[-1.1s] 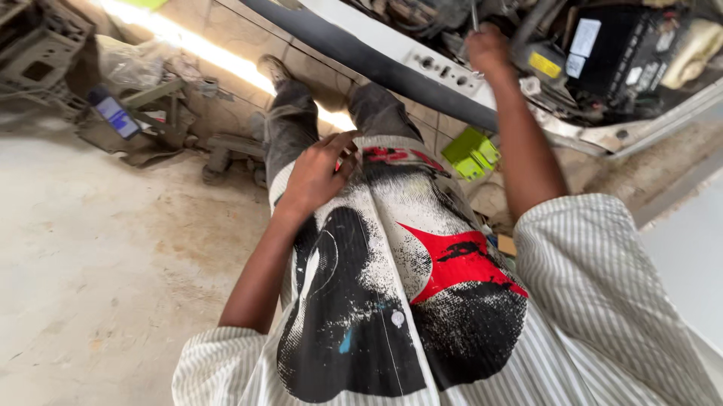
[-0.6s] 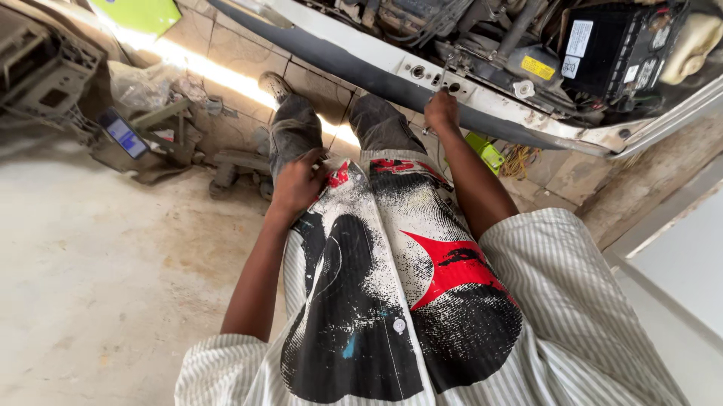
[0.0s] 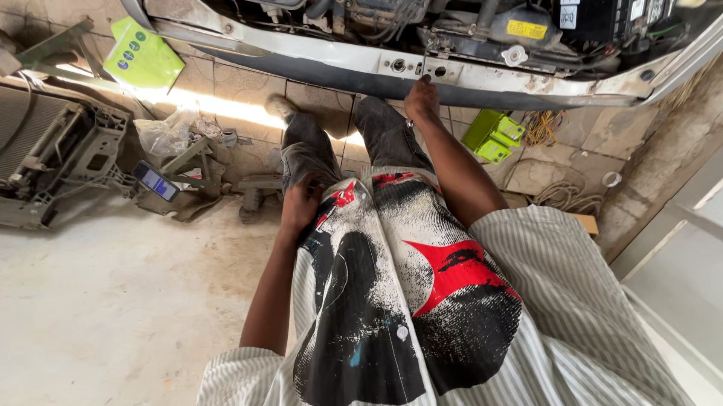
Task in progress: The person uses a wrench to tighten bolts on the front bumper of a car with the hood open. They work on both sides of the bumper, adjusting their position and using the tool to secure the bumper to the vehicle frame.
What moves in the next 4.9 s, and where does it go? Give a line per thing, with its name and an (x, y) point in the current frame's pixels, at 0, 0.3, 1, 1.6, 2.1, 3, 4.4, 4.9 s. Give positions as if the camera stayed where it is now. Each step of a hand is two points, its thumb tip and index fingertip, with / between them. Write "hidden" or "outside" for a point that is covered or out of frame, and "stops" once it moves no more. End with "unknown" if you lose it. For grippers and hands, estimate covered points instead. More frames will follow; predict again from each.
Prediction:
silver ring wrench: (425, 65) (421, 68) (416, 62) (412, 57) (468, 62) (465, 67) (359, 105) (266, 85)
left hand: (322, 185)/(320, 174) (300, 200)/(299, 190) (263, 193)/(264, 181) (269, 177)/(271, 165) (275, 176)/(275, 165) (259, 187)/(259, 176) (274, 156)/(274, 145) (217, 155)/(219, 143)

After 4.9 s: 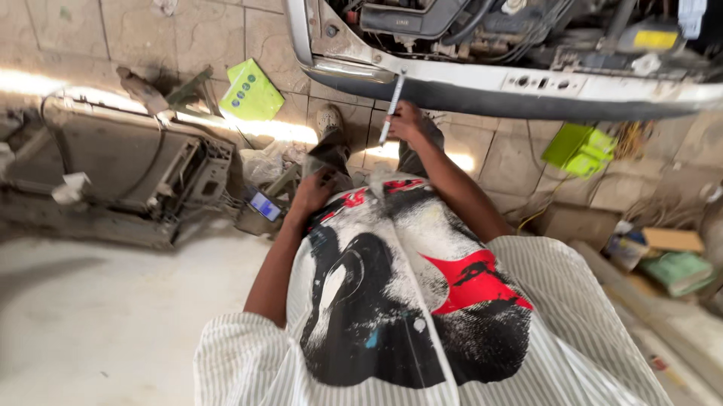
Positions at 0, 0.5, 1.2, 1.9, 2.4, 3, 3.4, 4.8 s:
silver ring wrench: (392, 108) (357, 93) (344, 76) (346, 73) (343, 61) (344, 70) (391, 108) hidden
left hand: (338, 175)/(338, 164) (255, 181)/(257, 173) (239, 188)/(240, 180) (243, 194)/(243, 186) (239, 202)/(240, 193) (239, 202)/(239, 194) (245, 192)/(244, 186) (241, 193)/(242, 186)
right hand: (370, 106)/(376, 101) (342, 86)/(342, 84) (334, 64)/(332, 64) (337, 59)/(336, 60) (333, 43)/(330, 41) (334, 48)/(337, 52) (381, 99)/(383, 95) unknown

